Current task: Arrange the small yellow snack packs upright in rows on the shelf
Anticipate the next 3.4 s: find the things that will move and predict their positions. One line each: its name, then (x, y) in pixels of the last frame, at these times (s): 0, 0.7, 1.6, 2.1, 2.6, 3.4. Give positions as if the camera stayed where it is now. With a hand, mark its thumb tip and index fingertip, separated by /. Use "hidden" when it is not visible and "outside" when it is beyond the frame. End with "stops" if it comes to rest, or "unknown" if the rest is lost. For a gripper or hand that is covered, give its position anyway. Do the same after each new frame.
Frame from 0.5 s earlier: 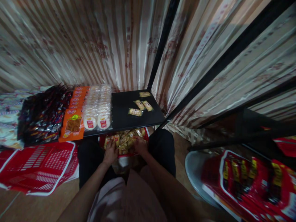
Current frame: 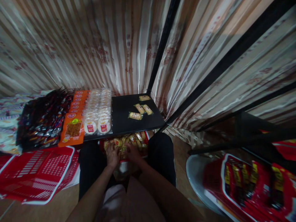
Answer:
small yellow snack pack: hidden (122, 144) (126, 109) (119, 94) (117, 93) (117, 93)
left hand: (119, 152)/(120, 149) (119, 151)/(119, 144) (120, 111)/(118, 102) (120, 96)/(119, 96) unknown
right hand: (125, 151)/(124, 145) (127, 145)/(124, 143) (126, 111)/(126, 111) (122, 97)/(122, 96) (119, 96)/(119, 95) (111, 96)/(113, 95)

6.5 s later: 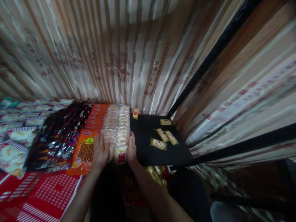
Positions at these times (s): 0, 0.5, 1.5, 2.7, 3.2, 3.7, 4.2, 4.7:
small yellow snack pack: hidden hidden hidden (156, 164) (148, 128) (144, 116) (141, 112) (138, 112)
left hand: (106, 141)/(103, 133) (121, 165)/(114, 152) (142, 182)/(142, 174) (155, 162)/(157, 160) (150, 123)/(146, 121) (141, 118)/(140, 115) (140, 114)/(139, 110) (138, 115)/(136, 112)
right hand: (132, 136)/(132, 132) (133, 133)/(132, 130) (146, 174)/(144, 168) (161, 173)/(153, 157) (149, 131)/(149, 128) (146, 116)/(146, 115) (143, 113)/(142, 113) (140, 113)/(140, 114)

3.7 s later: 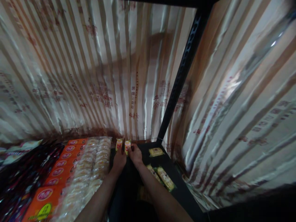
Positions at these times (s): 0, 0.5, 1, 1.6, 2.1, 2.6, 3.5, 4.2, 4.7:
small yellow snack pack: (128, 147) (124, 142) (121, 143) stops
small yellow snack pack: (143, 194) (143, 194) (143, 194) (143, 194) (147, 199) (140, 204) (129, 163) (128, 145) (127, 144)
left hand: (123, 152)/(123, 147) (120, 148)/(119, 142) (119, 149)/(118, 143) (123, 159)/(122, 151) (143, 207)/(143, 189) (132, 209)/(134, 194) (126, 171)/(128, 163) (128, 153)/(128, 150) (125, 153)/(124, 149)
right hand: (129, 147)/(130, 146) (125, 144)/(126, 143) (123, 145)/(123, 145) (128, 151)/(128, 147) (154, 195)/(148, 187) (145, 220)/(140, 203) (133, 168)/(131, 165) (132, 149)/(131, 147) (130, 148)/(130, 147)

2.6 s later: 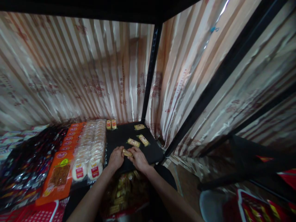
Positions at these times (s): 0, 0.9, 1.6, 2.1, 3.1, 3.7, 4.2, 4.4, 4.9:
small yellow snack pack: (128, 153) (120, 134) (120, 124) stops
small yellow snack pack: (134, 142) (134, 142) hidden hidden (132, 142) (129, 142) (128, 138) (129, 132) (126, 124)
left hand: (122, 153)/(124, 148) (118, 136)/(120, 132) (119, 128)/(120, 126) (117, 128)/(117, 126) unknown
right hand: (130, 158)/(127, 151) (123, 135)/(122, 134) (123, 126)/(123, 125) (121, 125)/(122, 125) (133, 145)/(133, 141) (133, 142)/(131, 140) (129, 138)/(128, 137) (129, 134)/(130, 133) (128, 125)/(128, 123)

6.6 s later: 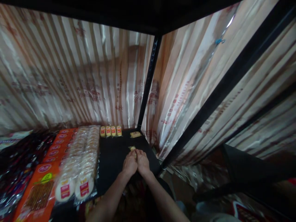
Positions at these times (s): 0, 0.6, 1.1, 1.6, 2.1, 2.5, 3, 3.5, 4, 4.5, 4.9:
small yellow snack pack: (133, 150) (129, 148) (125, 136) (127, 130) (125, 129) stops
small yellow snack pack: (136, 134) (136, 134) (136, 134) (136, 134) (136, 134) (141, 131) (135, 146) (126, 160) (129, 170) (121, 150) (115, 145)
left hand: (135, 157)/(136, 151) (127, 154)/(128, 146) (125, 145)/(127, 138) (126, 140)/(127, 134) (125, 138)/(125, 132) (125, 140)/(126, 134) (127, 151)/(129, 146) (123, 155)/(126, 155) (126, 161)/(127, 159) (121, 151)/(120, 150) (111, 148)/(112, 147)
right hand: (137, 157)/(134, 152) (131, 150)/(130, 148) (127, 138)/(127, 138) (130, 133)/(129, 132) (127, 131)/(127, 129) (131, 132)/(130, 127) (132, 152)/(128, 146) (125, 164)/(123, 156) (130, 184)/(126, 161) (120, 142)/(122, 146) (114, 146)/(114, 145)

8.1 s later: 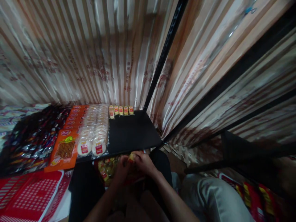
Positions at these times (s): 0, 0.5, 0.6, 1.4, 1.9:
small yellow snack pack: (132, 158) (128, 145) (128, 143) (122, 124) (119, 113)
left hand: (130, 162)/(129, 159) (125, 148)/(122, 146) (123, 144)/(121, 142) (119, 125)/(118, 118) (118, 117)/(119, 115)
right hand: (135, 156)/(131, 154) (135, 142)/(134, 138) (134, 143)/(134, 138) (124, 127)/(123, 125) (121, 116)/(122, 114)

